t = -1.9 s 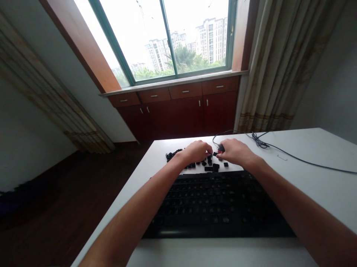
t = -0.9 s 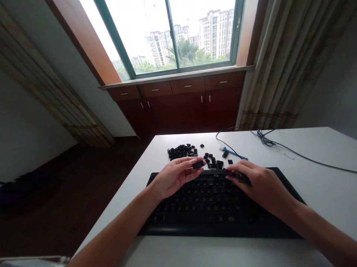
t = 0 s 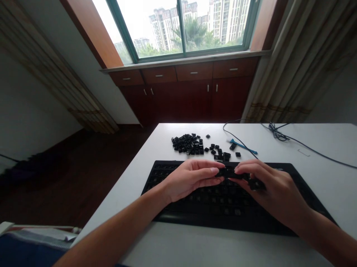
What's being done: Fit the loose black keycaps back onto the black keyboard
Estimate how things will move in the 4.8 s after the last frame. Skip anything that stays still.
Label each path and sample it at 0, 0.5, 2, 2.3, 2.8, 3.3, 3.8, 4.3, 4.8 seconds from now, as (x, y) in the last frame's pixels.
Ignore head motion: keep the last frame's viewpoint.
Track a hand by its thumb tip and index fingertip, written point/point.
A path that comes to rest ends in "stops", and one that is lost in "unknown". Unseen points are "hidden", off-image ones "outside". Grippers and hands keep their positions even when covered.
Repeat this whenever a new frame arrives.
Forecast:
black handheld tool: (257, 184) (251, 194) (269, 187) (283, 175) (273, 191) (274, 192) (277, 192) (278, 205) (282, 202)
wide black keycap: (221, 171) (226, 180) (222, 173) (219, 166) (223, 169) (224, 172) stops
large black keycap: (230, 172) (233, 183) (238, 186) (249, 167) (242, 182) (243, 186) (244, 183) (241, 191) (243, 190)
left hand: (217, 171)/(225, 166) (226, 179)/(231, 172) (226, 181)/(229, 169) (221, 171)/(224, 161) (226, 176)/(228, 168) (227, 179)/(229, 171) stops
right hand: (240, 180)/(238, 174) (235, 193)/(225, 174) (251, 192)/(240, 185) (260, 174)/(253, 166) (257, 187)/(243, 180) (256, 193)/(244, 184) (259, 190)/(247, 183) (258, 199)/(250, 198) (260, 199)/(251, 196)

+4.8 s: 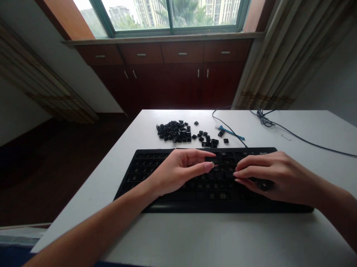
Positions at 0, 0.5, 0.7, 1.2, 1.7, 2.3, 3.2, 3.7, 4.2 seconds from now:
black handheld tool: (264, 185) (262, 184) (263, 182) (272, 168) (287, 145) (285, 154) (260, 154) (252, 165) (253, 165)
wide black keycap: (211, 159) (211, 160) (211, 160) (210, 157) (210, 152) (210, 152) (220, 152) (223, 160) (222, 160)
left hand: (214, 167)/(216, 157) (214, 168)/(218, 158) (215, 167)/(218, 158) (212, 164)/(216, 154) (209, 156)/(214, 150) (208, 156)/(213, 148) (215, 165)/(218, 157) (215, 163)/(217, 162) (214, 163)/(217, 162)
right hand: (244, 182)/(236, 181) (243, 182)/(234, 180) (245, 184)/(233, 175) (265, 133)/(295, 167) (234, 140)/(257, 174) (243, 140)/(262, 174) (238, 158)/(228, 151) (237, 165)/(231, 164) (240, 166)/(233, 165)

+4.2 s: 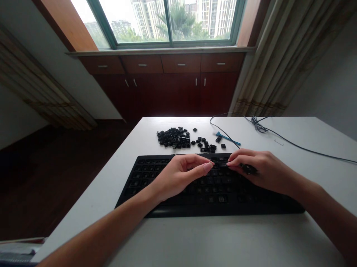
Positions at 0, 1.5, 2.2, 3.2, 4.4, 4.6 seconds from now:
black handheld tool: (249, 169) (278, 131) (261, 137) (241, 161) (230, 136) (225, 138)
left hand: (213, 167)/(215, 166) (213, 168)/(214, 167) (213, 168)/(214, 167) (212, 168)/(214, 167) (205, 150)/(208, 150) (205, 150)/(209, 150)
right hand: (237, 170)/(230, 169) (246, 122)/(271, 150) (225, 133)/(238, 159) (226, 164)/(236, 164) (225, 137)/(219, 134) (222, 140)/(216, 139)

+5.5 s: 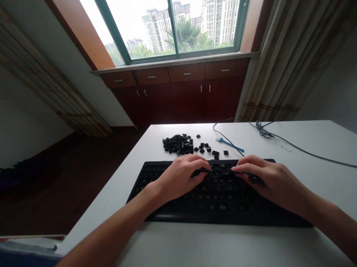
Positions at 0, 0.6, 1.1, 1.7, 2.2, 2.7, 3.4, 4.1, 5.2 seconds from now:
black handheld tool: (255, 179) (257, 179) (253, 182) (251, 183) (251, 180) (314, 164) (325, 183) (327, 179) (324, 182)
long black keycap: (234, 172) (231, 171) (225, 168) (229, 169) (233, 170) (278, 167) (286, 180) (288, 180) (284, 183)
oblong black keycap: (205, 171) (213, 176) (212, 176) (211, 169) (213, 171) stops
left hand: (206, 172)/(212, 170) (212, 181)/(211, 176) (215, 182)/(214, 172) (215, 176)/(217, 169) (218, 178)/(217, 169) stops
right hand: (246, 176)/(234, 172) (243, 177)/(237, 167) (240, 179)/(229, 163) (238, 180)/(229, 171) (238, 177)/(232, 162) (288, 174)/(274, 157) (298, 193)/(288, 185) (302, 191)/(288, 175) (298, 193)/(287, 183)

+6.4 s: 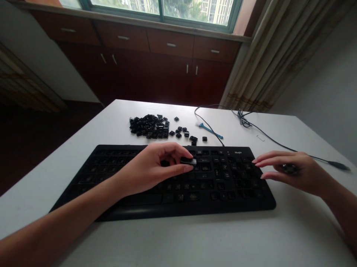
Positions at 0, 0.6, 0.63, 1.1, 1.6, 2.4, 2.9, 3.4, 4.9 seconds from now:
black handheld tool: (290, 170) (316, 161) (328, 159) (299, 156) (354, 145) (303, 140) (224, 181) (233, 179) (304, 209)
oblong black keycap: (189, 162) (188, 161) (189, 162) (188, 161) (189, 161) (190, 164) (192, 173) (200, 169) (257, 188)
left hand: (192, 168)/(191, 160) (192, 169)/(192, 160) (192, 169)/(192, 160) (191, 169)/(192, 160) (192, 169)/(192, 160) (193, 171)/(192, 160) (194, 177)/(194, 166) (195, 177)/(198, 166) (201, 182)/(201, 171)
right hand: (266, 178)/(259, 168) (289, 165)/(285, 168) (301, 157)/(299, 169) (291, 134)/(308, 167) (284, 134)/(299, 167) (263, 130)/(274, 152) (205, 183)/(197, 169) (214, 175)/(206, 165) (267, 195)/(257, 188)

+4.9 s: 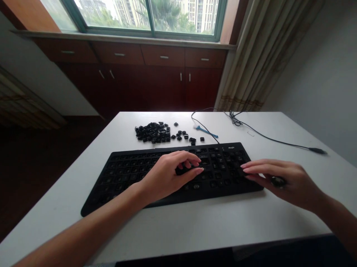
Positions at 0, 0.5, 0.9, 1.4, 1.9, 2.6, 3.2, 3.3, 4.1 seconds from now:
black handheld tool: (278, 182) (270, 190) (310, 174) (287, 157) (264, 165) (198, 135) (201, 129) (200, 126) (199, 131)
oblong black keycap: (244, 171) (241, 179) (249, 179) hidden hidden hidden hidden hidden hidden
squarish black keycap: (192, 140) (192, 140) (192, 140) (192, 140) (192, 140) (192, 141) (188, 138) (183, 137) (181, 141)
left hand: (201, 171)/(200, 164) (199, 172)/(200, 168) (197, 171)/(200, 168) (197, 171)/(201, 169) (198, 172)/(202, 169) (197, 174)/(202, 170) (184, 151)/(186, 143) (182, 148)/(180, 136) (183, 147)/(180, 137)
right hand: (254, 177)/(245, 172) (254, 186)/(242, 183) (275, 166)/(279, 178) (247, 150)/(262, 177) (237, 157)/(253, 178) (188, 142)/(194, 140) (185, 136)/(190, 138) (183, 133)/(187, 138) (181, 140)/(180, 141)

